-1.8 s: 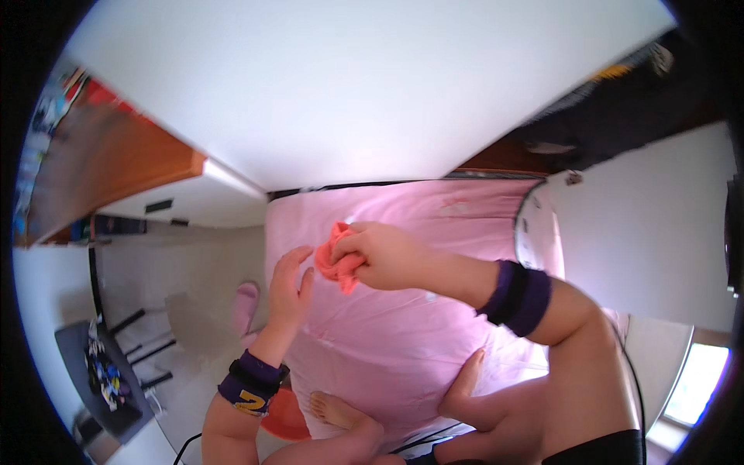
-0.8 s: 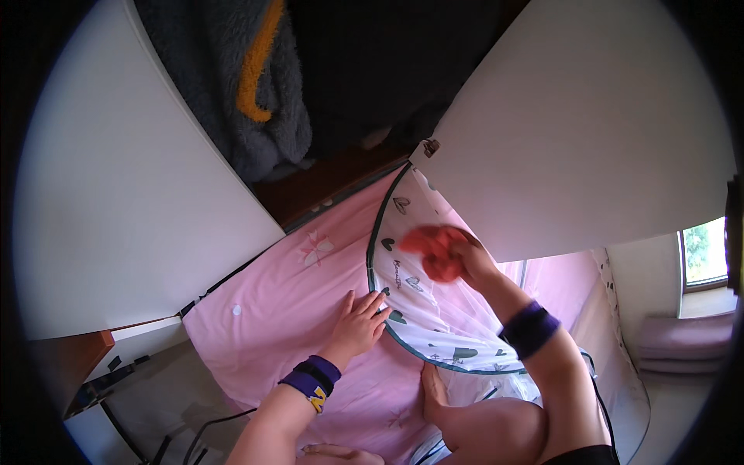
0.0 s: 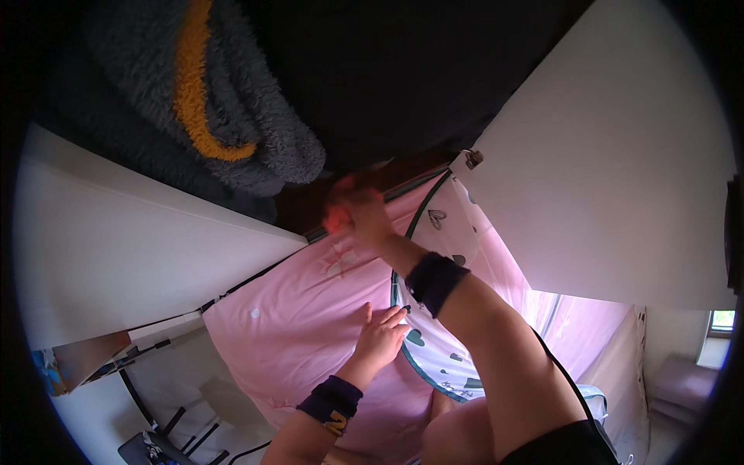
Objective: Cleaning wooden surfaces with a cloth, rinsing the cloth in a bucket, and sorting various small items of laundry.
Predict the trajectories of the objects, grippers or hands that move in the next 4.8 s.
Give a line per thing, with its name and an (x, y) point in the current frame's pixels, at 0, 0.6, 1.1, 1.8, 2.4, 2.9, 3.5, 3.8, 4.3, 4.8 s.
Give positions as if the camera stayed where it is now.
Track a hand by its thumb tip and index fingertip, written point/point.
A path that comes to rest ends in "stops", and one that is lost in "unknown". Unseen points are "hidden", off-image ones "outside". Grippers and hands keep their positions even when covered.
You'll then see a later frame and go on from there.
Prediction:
coral pink cloth: (346, 200) (535, 292) (490, 335) (346, 293) (397, 216) (370, 218) (374, 219) (321, 240) (310, 251) (288, 325)
white wardrobe door: (604, 169) (630, 174) (630, 204) (511, 71) (441, 53) (318, 104) (286, 101) (354, 103) stops
left hand: (403, 336)/(408, 328) (405, 333)/(408, 326) (406, 356)/(409, 331) (395, 365)/(408, 342) (389, 362)/(407, 341) (315, 319)/(322, 297) (303, 273)/(288, 229) (296, 278)/(283, 234) (293, 307)/(284, 307) (293, 353)/(289, 349)
right hand: (346, 230)/(339, 213) (541, 282)/(543, 274) (491, 331)/(498, 317) (340, 293)/(353, 247) (397, 208)/(411, 194) (388, 203)/(399, 193) (379, 207)/(387, 207) (320, 240)/(325, 233) (309, 247)/(309, 237) (303, 322)/(289, 316)

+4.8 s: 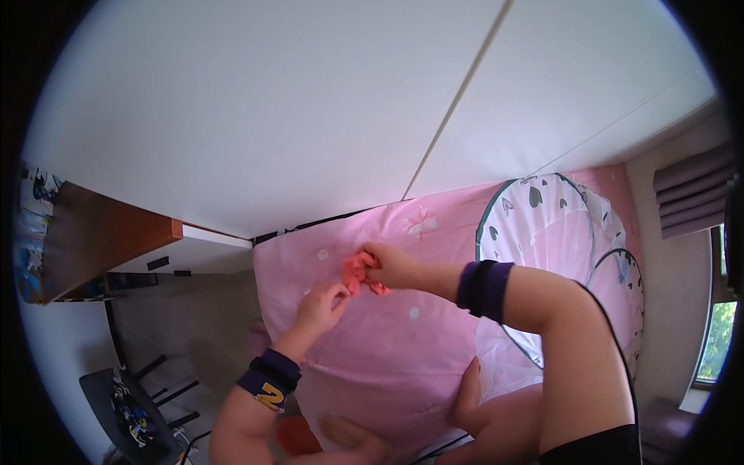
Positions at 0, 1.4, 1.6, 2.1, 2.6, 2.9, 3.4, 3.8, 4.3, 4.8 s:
coral pink cloth: (362, 272) (294, 284) (333, 266) (307, 312) (114, 230) (150, 210) (139, 226) (166, 235) (181, 218) (173, 232)
left hand: (349, 306)/(346, 301) (308, 352)/(309, 351) (313, 334)/(313, 334) (185, 287)/(178, 274) (132, 272)/(112, 244) (134, 274)/(119, 246) (139, 277)/(130, 248) (144, 281)/(135, 258) (124, 287)/(118, 257) (117, 297)/(111, 263)
right hand: (380, 272)/(366, 263) (318, 271)/(313, 254) (343, 300)/(340, 297) (294, 300)/(276, 285) (127, 267)/(103, 244) (170, 243)/(154, 224) (151, 257)/(137, 230) (176, 282)/(157, 253) (192, 262)/(179, 224) (166, 265)/(163, 235)

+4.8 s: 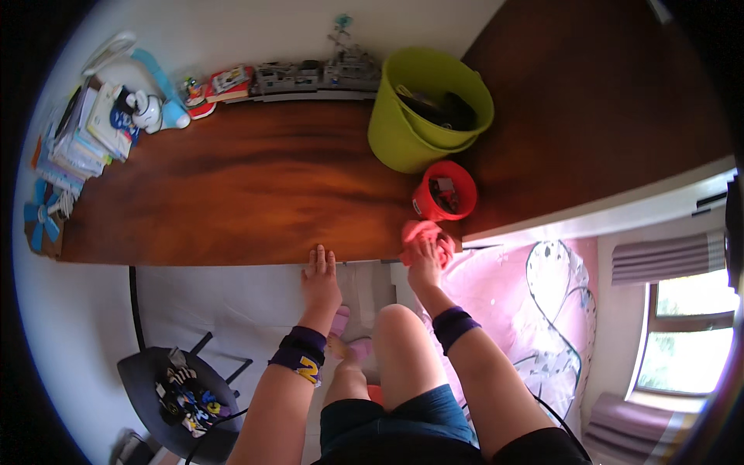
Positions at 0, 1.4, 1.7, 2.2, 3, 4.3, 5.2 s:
coral pink cloth: (427, 242) (441, 245) (401, 243) (317, 228) (373, 280) (367, 433) (367, 399)
left hand: (329, 282)/(328, 251) (316, 279)/(316, 251) (315, 282)/(323, 256) (263, 287)/(273, 270) (312, 319)/(325, 319) (362, 422)/(359, 420) (351, 403)/(357, 393)
right hand: (409, 261)/(405, 241) (433, 257)/(444, 239) (380, 250)/(388, 230) (328, 239)/(336, 213) (365, 295)/(373, 282) (376, 444)/(372, 442) (360, 403)/(369, 399)

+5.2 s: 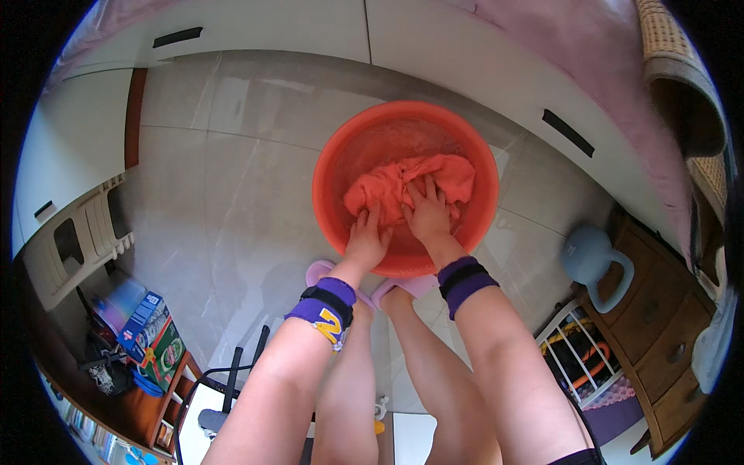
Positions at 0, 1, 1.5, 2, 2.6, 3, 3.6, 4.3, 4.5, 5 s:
coral pink cloth: (409, 186) (407, 220) (394, 202) (390, 225) (411, 203) (402, 210) (409, 220) (419, 227) (405, 213) (397, 226)
left hand: (391, 231)/(378, 201) (389, 195)/(402, 199) (396, 201)/(371, 187) (387, 194)/(395, 192) (389, 205)/(389, 200) (394, 228)/(379, 178) (394, 229)/(392, 203) (400, 192)/(385, 198) (378, 178)/(394, 189) (415, 191)/(418, 185)
right hand: (409, 207)/(413, 182) (413, 200)/(414, 210) (417, 196)/(426, 200) (379, 232)/(389, 239) (423, 187)/(427, 189) (411, 202)/(419, 197) (429, 208)/(424, 203) (406, 214)/(397, 220) (396, 218)/(390, 223) (401, 213)/(401, 232)

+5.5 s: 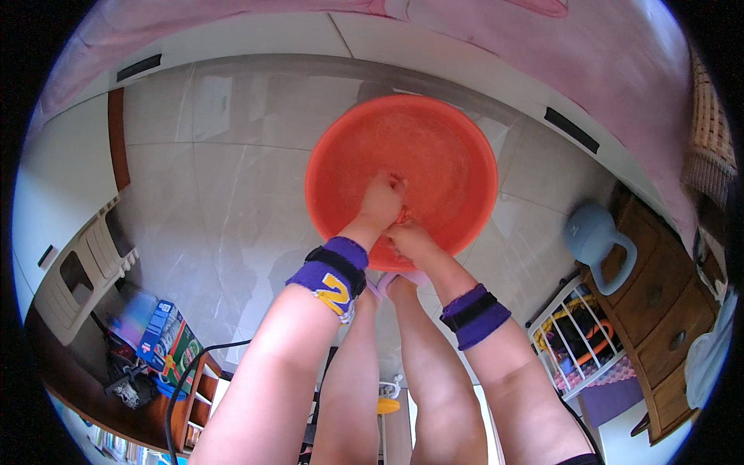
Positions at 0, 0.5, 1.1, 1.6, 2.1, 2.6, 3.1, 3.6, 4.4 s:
coral pink cloth: (401, 214) (404, 232) (409, 263) (438, 446) hidden hidden outside outside outside
left hand: (405, 180)/(399, 178) (393, 188)/(390, 178) (397, 253)/(383, 247) (440, 438)/(462, 397) unknown
right hand: (379, 230)/(383, 237) (372, 233)/(381, 221) (418, 286)/(445, 226) (461, 464)/(436, 429) unknown

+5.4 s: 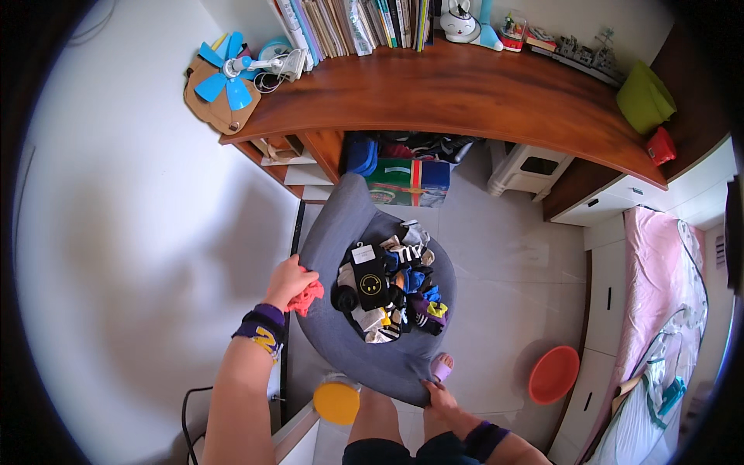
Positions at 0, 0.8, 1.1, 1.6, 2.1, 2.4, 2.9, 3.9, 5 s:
coral pink cloth: (306, 295) (313, 252) (314, 244) (323, 244) (348, 200) (319, 139) (535, 147) (594, 140) (385, 131)
gray padded chair: (374, 291) (373, 281) (373, 276) (367, 275) (362, 279) stops
left hand: (318, 273)/(302, 265) (329, 241)/(320, 218) (332, 231)/(325, 209) (346, 229)/(336, 211) (331, 259)/(328, 248) (354, 260)/(353, 253) (443, 201)/(445, 187) (451, 185)/(446, 158) (357, 367)/(342, 350)
right hand: (419, 387)/(424, 383) (368, 376)/(370, 380) (361, 373)/(362, 376) (378, 344)/(375, 342) (348, 209)/(348, 186) (338, 170)/(320, 139) (544, 180)/(542, 146) (574, 151)/(585, 140) (403, 191)/(399, 158)

